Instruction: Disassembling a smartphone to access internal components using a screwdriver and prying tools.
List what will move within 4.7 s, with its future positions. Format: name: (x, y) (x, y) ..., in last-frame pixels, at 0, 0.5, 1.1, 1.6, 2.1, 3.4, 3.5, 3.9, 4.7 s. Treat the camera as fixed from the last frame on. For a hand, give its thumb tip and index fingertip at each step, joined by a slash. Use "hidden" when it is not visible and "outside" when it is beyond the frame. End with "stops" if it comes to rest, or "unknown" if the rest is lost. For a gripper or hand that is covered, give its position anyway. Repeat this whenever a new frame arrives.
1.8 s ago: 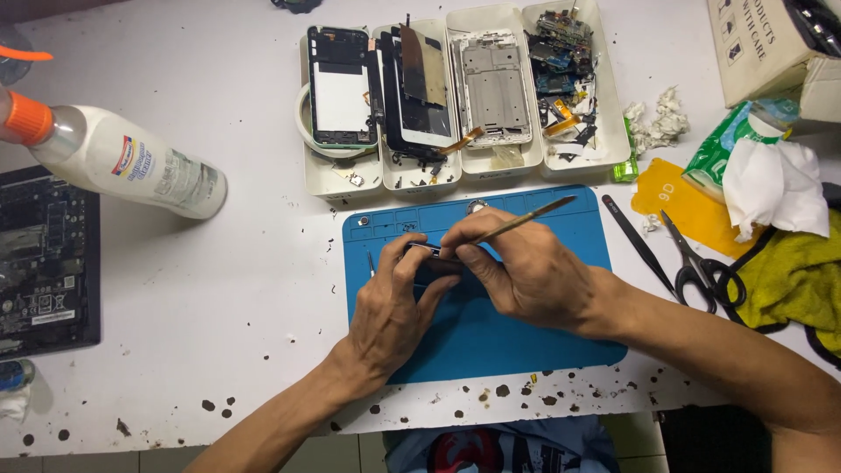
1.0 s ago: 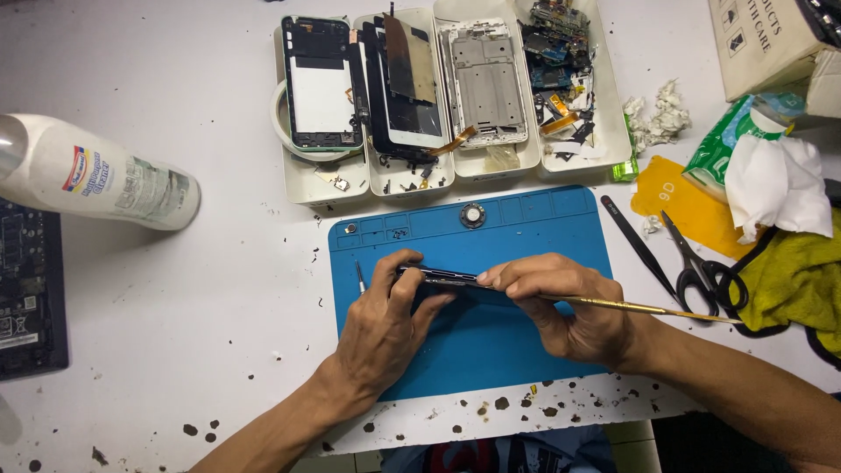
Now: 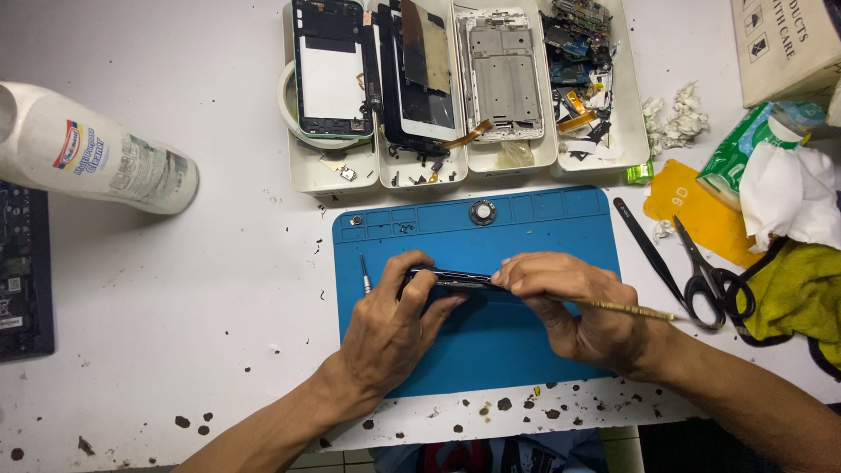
black Advan smartphone body: (467, 285) (475, 289) (480, 290) (482, 284) (481, 285) (488, 283) (495, 284) (503, 287) (504, 286)
dark phone back cover: (465, 276) (475, 279) (479, 279) (483, 275) (481, 276) (489, 273) (497, 275) (502, 278) (505, 277)
metal pry tool: (591, 302) (616, 235) (614, 234) (664, 332) (643, 353) (636, 253) (637, 258) (633, 269) (690, 351)
left hand: (459, 300)/(431, 280) (463, 291)/(459, 278) (459, 296)/(461, 285) (461, 294)/(461, 280) (460, 293)/(460, 279) (465, 290)/(473, 272) (465, 295)/(487, 278) (472, 293)/(490, 287) (475, 291)/(489, 283)
right hand: (529, 295)/(517, 289) (531, 268)/(518, 260) (530, 268)/(518, 260) (565, 309)/(551, 302) (559, 310)/(538, 309) (547, 277)/(538, 267) (546, 279)/(538, 268) (547, 287)/(539, 273) (578, 319)/(572, 307)

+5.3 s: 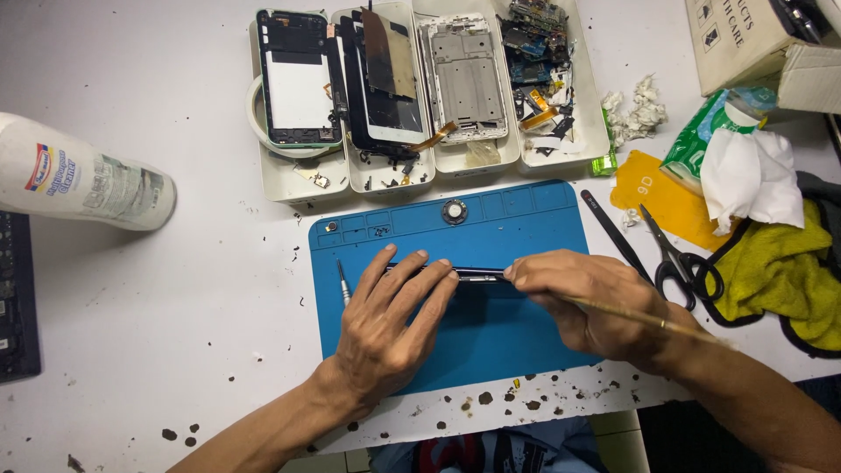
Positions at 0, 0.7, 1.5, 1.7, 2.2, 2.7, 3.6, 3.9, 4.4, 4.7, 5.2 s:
black Advan smartphone body: (469, 280) (476, 288) (477, 332) (477, 347) (462, 332) (467, 323) (454, 318) (456, 316) (460, 329) stops
dark phone back cover: (469, 271) (472, 277) (472, 308) (470, 320) (459, 324) (464, 312) (458, 311) (460, 310) (463, 312) (466, 297) (477, 269)
metal pry tool: (622, 311) (600, 197) (582, 224) (556, 241) (526, 256) (510, 252) (498, 252) stops
left hand: (438, 287)/(455, 278) (451, 291)/(458, 284) (454, 329)/(457, 331) (455, 356)/(455, 355) (435, 372)/(454, 356) (443, 361)/(456, 339) (414, 343)/(424, 297) (415, 344)/(425, 294) (414, 342)/(431, 287) (413, 342)/(425, 265) (400, 299)/(385, 233)
right hand: (533, 298)/(522, 282) (538, 246)/(523, 239) (578, 264)/(564, 220) (569, 268)/(550, 231) (551, 263)/(528, 250) (526, 263)/(513, 248) (498, 359)/(486, 292) (491, 357)/(485, 288) (495, 350)/(485, 294) (506, 333)/(490, 285) (518, 283)/(504, 258)

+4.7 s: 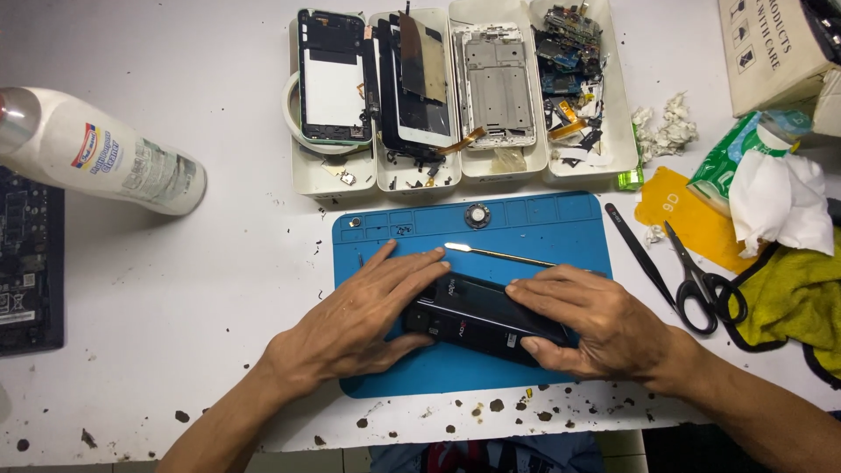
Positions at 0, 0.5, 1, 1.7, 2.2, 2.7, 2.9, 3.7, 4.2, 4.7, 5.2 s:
black Advan smartphone body: (476, 327) (481, 332) (481, 332) (481, 332) (481, 332) (481, 332) (481, 332) (487, 328) (481, 344) (484, 338) (484, 338)
dark phone back cover: (486, 302) (498, 275) (506, 263) (510, 272) (509, 276) (580, 248) (607, 235) (611, 241) (597, 241) (599, 248) (574, 235)
left hand: (429, 343)/(448, 268) (421, 299)/(412, 232) (464, 296)/(455, 220) (468, 235)/(474, 189) (462, 233)/(465, 197) (451, 251)/(448, 245) (439, 293)/(422, 286) (425, 322)/(456, 288) (464, 312)/(488, 302) (409, 398)/(399, 298) (424, 391)/(362, 318)
right hand: (524, 341)/(511, 292) (538, 292)/(526, 266) (546, 306)/(536, 267) (535, 322)/(512, 294) (547, 308)/(533, 306) (599, 270)/(581, 234) (618, 265)/(614, 212) (633, 230)/(622, 207) (626, 226)/(615, 204) (621, 229)/(653, 195) (596, 271)/(593, 205)

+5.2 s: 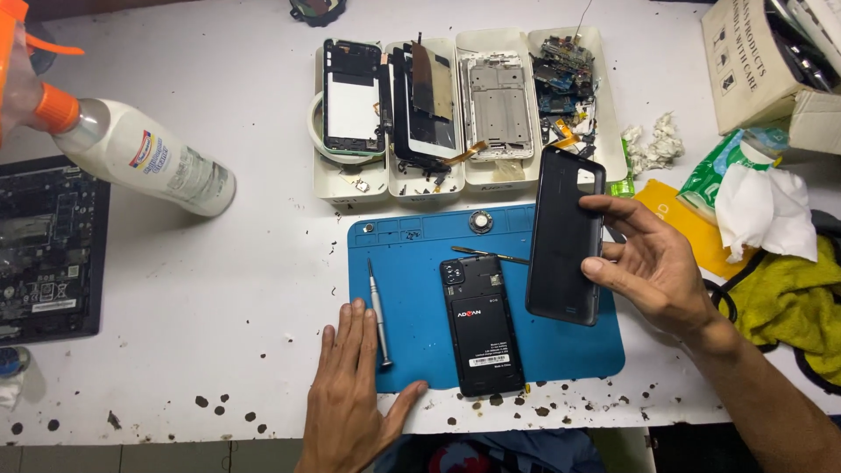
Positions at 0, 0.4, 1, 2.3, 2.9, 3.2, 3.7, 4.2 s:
dark phone back cover: (566, 236) (553, 244) (541, 254) (292, 325) stops
white tape roll: (343, 127) (343, 127) (343, 127) (343, 127) (343, 127) (343, 127) (332, 130) (318, 128)
left hand: (426, 382)/(370, 310) (422, 384)/(373, 304) (336, 334)/(324, 312) (260, 330)/(260, 323) (263, 330)/(262, 325) (262, 318)/(255, 303) (306, 129)/(298, 113) (286, 129)/(276, 106)
right hand: (585, 267)/(582, 207) (571, 277)/(566, 211) (563, 285)/(557, 217) (335, 262)/(352, 230) (332, 249)/(327, 255) (335, 251)/(338, 250) (371, 150)/(362, 138) (366, 137)/(363, 131)

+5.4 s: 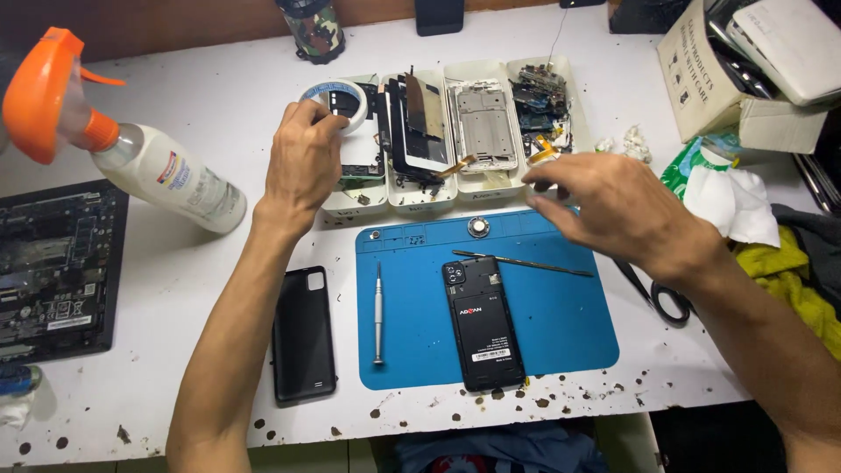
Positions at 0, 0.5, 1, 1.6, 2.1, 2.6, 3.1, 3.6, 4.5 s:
metal pry tool: (523, 263) (524, 260) (522, 258) (527, 252) (516, 237) (524, 239) stops
left hand: (333, 128)/(344, 122) (350, 160)/(360, 137) (488, 409)/(481, 277) (473, 388)/(490, 256) (468, 376)/(471, 259) (388, 370)/(383, 351) (395, 362)/(391, 350) (419, 364)/(419, 356) (459, 351)/(442, 248)
right hand: (531, 205)/(526, 182) (549, 276)/(546, 265) (552, 273)/(556, 274) (557, 260)/(558, 264) (526, 259)/(519, 249) (486, 261)/(486, 259) (485, 257)/(487, 263) (527, 236)/(530, 224) (512, 358)/(496, 245)

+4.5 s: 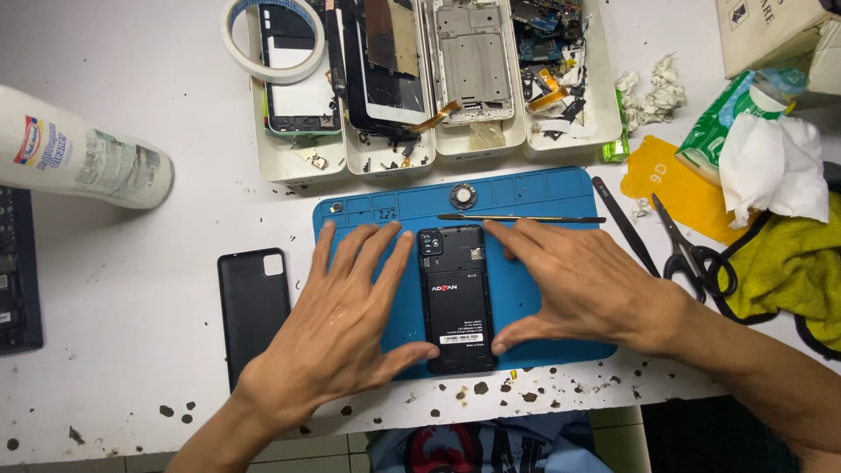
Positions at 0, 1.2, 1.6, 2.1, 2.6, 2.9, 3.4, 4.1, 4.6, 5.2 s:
left hand: (436, 352)/(413, 234) (452, 336)/(420, 241) (422, 285)/(427, 240) (406, 282)/(424, 242) (393, 274)/(422, 239) (397, 276)/(423, 244) (409, 279)/(423, 243) (417, 286)/(423, 234) (421, 298)/(400, 211) (427, 295)/(404, 214)
right hand: (497, 358)/(482, 222) (478, 286)/(460, 267) (486, 281)/(465, 267) (488, 275)/(461, 262) (486, 276)/(461, 264) (484, 262)/(461, 264) (498, 243)/(462, 235) (494, 268)/(473, 225) (493, 266)/(474, 222) (487, 264)/(469, 232)

